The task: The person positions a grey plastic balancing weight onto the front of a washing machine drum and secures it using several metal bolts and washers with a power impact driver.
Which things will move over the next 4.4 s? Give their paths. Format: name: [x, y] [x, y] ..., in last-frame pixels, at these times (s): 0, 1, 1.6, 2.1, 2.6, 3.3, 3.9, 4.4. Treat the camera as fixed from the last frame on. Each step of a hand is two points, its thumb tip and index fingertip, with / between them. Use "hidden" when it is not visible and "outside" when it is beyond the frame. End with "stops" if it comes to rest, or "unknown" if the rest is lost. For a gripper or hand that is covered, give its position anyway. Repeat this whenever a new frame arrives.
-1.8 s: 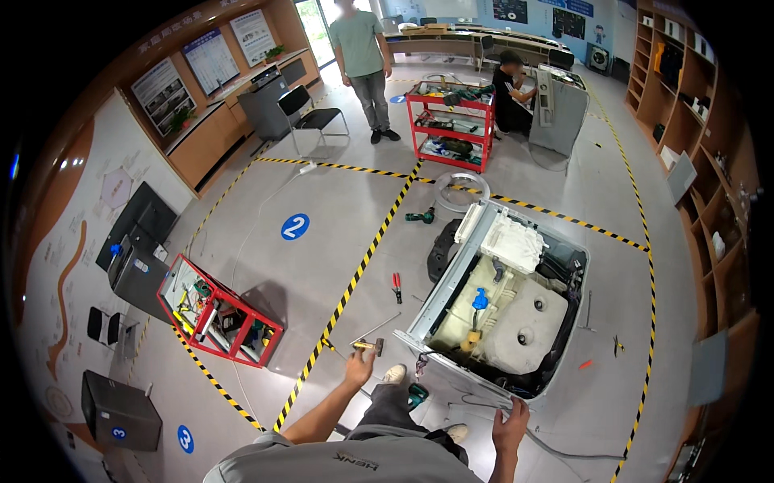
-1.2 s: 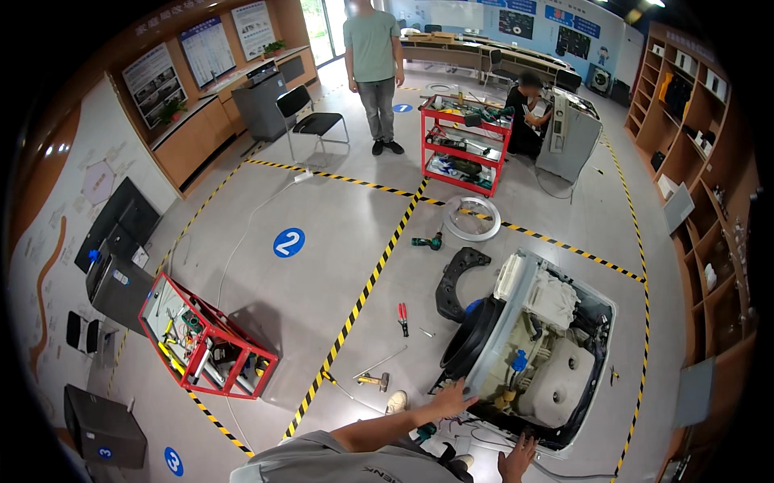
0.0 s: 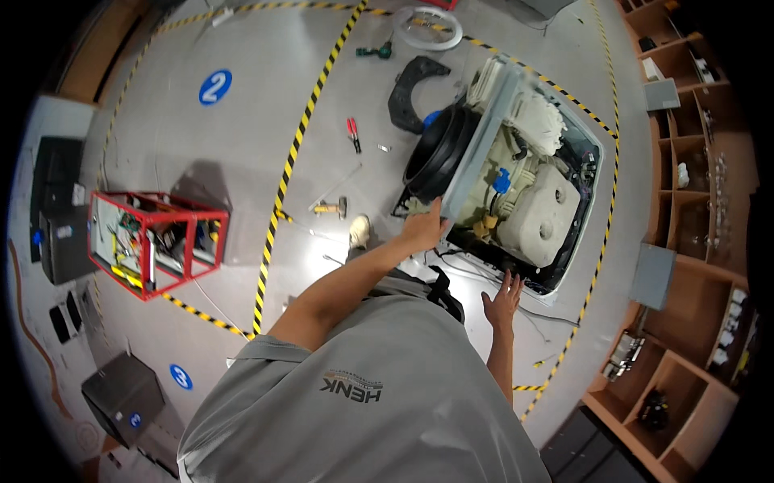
open washing machine: [505, 179] [487, 187] [478, 169] stops
left hand: [448, 219]/[437, 195] [458, 227]/[450, 208] [461, 234]/[454, 214] [291, 274]/[292, 276] [228, 265]/[227, 268] [249, 74]/[247, 78] [299, 37]/[297, 37] [402, 77]/[397, 62]
right hand: [485, 294]/[510, 269] [505, 294]/[526, 268] [466, 184]/[499, 171] [467, 189]/[493, 172] [462, 197]/[489, 179] [455, 200]/[488, 184] [296, 156]/[323, 164] [377, 140]/[379, 153]

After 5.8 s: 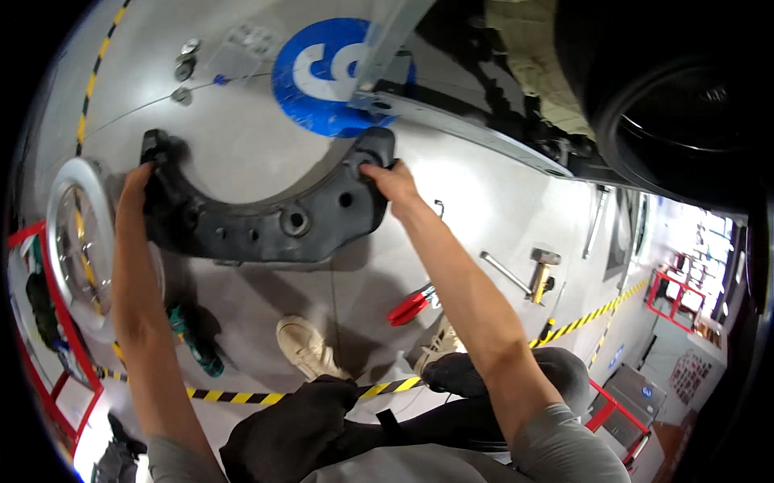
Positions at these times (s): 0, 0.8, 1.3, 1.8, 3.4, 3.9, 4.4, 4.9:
grey curved balancing weight: [264, 232] [280, 243] [319, 262] [399, 292] [439, 278] [432, 276] [421, 279] [419, 278]
left hand: [153, 162]/[153, 171] [143, 187]/[143, 179] [174, 263]/[157, 247] [233, 251]/[219, 232] [294, 230]/[279, 212] [290, 237]/[277, 218] [301, 224]/[283, 204] [290, 247]/[272, 210]
right hand: [363, 166]/[379, 165] [399, 190]/[419, 173] [473, 218]/[490, 188] [538, 302]/[553, 279] [548, 304]/[568, 283] [556, 311]/[560, 286] [514, 291]/[492, 274] [515, 282]/[502, 269]

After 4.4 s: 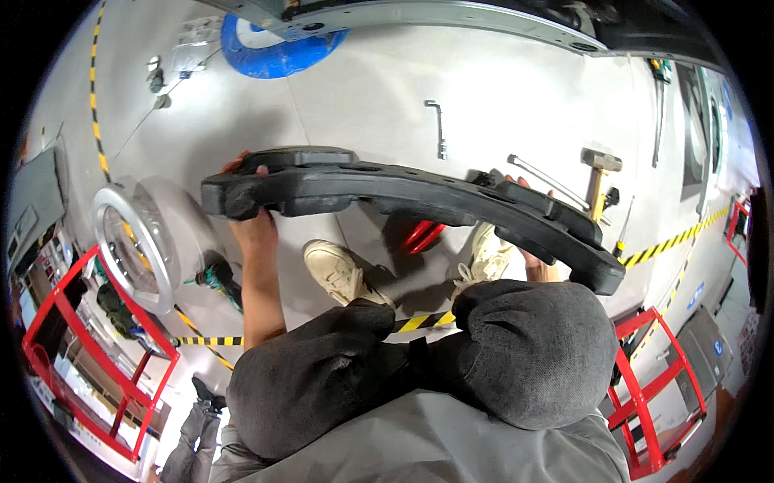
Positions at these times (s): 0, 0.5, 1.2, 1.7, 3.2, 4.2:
grey curved balancing weight: [417, 197] [418, 196] [428, 192] [416, 183] [537, 64] [551, 13]
left hand: [262, 170]/[243, 158] [267, 193]/[247, 165] [251, 163]/[280, 147] [252, 161]/[270, 154] outside unknown
right hand: [558, 204]/[526, 182] [559, 192]/[537, 176] [547, 185]/[533, 167] [524, 189]/[517, 170] [666, 131]/[659, 111] [662, 36]/[647, 7]

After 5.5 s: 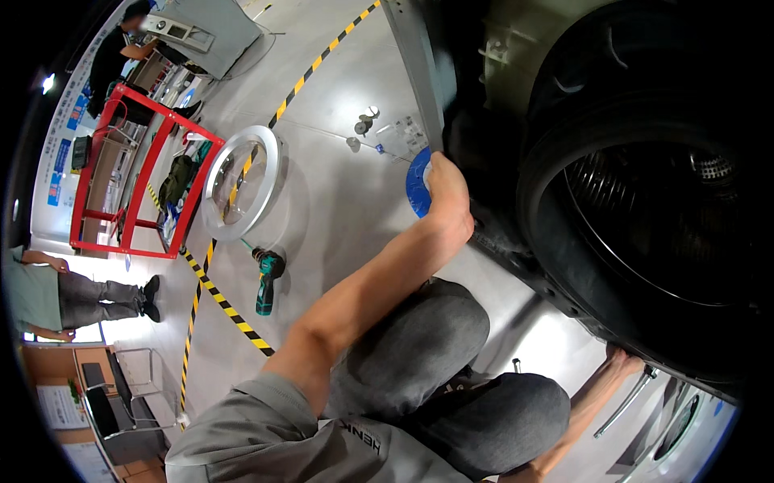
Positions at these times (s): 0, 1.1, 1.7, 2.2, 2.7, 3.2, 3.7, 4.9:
grey curved balancing weight: [514, 260] [531, 262] [536, 253] [535, 258] [539, 261] [549, 269] hidden [560, 280]
left hand: [439, 157]/[455, 164] [459, 139]/[475, 141] [469, 148]/[470, 139] [482, 177]/[459, 140] [519, 222]/[468, 141] [556, 212]/[523, 128] [533, 208]/[489, 134] [491, 175]/[478, 139]
right hand: [650, 338]/[644, 324] [660, 318]/[660, 295] [662, 326]/[659, 300] [656, 327]/[650, 302] [639, 325]/[633, 303] [639, 310]/[630, 292] [633, 323]/[624, 301] [668, 328]/[679, 339]

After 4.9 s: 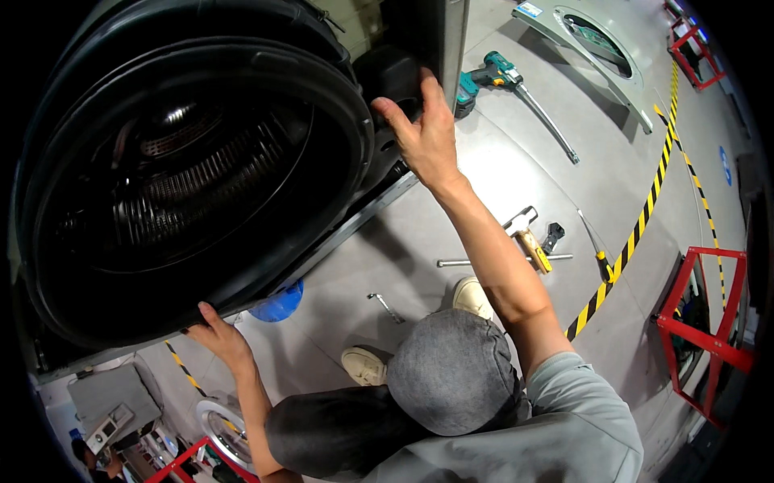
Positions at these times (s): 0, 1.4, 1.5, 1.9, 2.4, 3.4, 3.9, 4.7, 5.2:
grey curved balancing weight: [345, 217] [240, 340] [198, 316] stops
metal bolt with washer: [224, 345] [224, 345] [224, 345] [227, 335] [234, 344] [306, 296] [256, 289] [212, 291] [211, 296]
left hand: [201, 305]/[185, 299] [250, 332]/[211, 330] [245, 342]/[225, 343] [229, 334]/[222, 336] [230, 346]/[231, 339] [289, 305]/[300, 298] [245, 309]/[255, 295] [210, 306]/[210, 293] [210, 315]/[210, 311]
right hand: [377, 102]/[415, 71] [500, 29]/[496, 29] [515, 33]/[513, 41] [521, 139]/[525, 144] [361, 319]/[364, 309] [302, 310]/[315, 307] [259, 303]/[269, 304] [216, 298]/[216, 300] [215, 298]/[217, 299]

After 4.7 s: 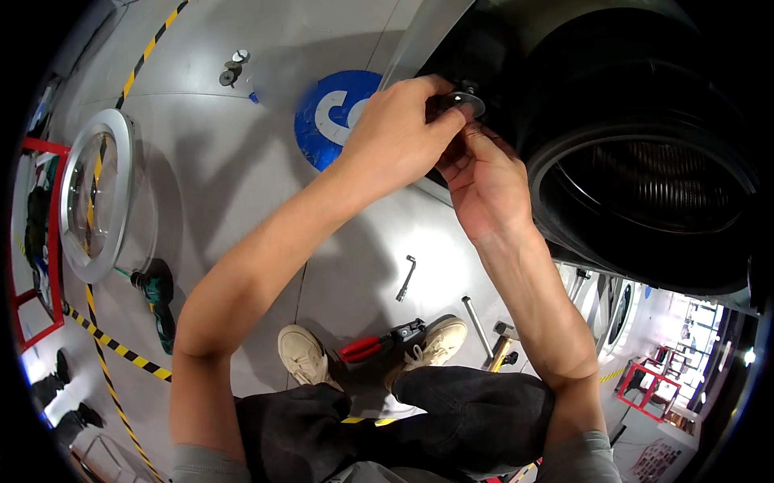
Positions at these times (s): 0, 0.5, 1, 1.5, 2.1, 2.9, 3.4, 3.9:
left hand: [464, 113]/[446, 95] [453, 115]/[435, 105] [454, 120]/[446, 107] [448, 106]/[444, 95] [448, 110]/[447, 97] [451, 110]/[449, 96] [447, 110]/[447, 96] [442, 111]/[446, 97]
right hand: [468, 120]/[454, 114] [466, 117]/[452, 114] [476, 117]/[452, 110] [472, 112]/[442, 107] [478, 106]/[449, 103] [476, 104]/[448, 102] [474, 103]/[450, 97] [470, 101]/[446, 99]

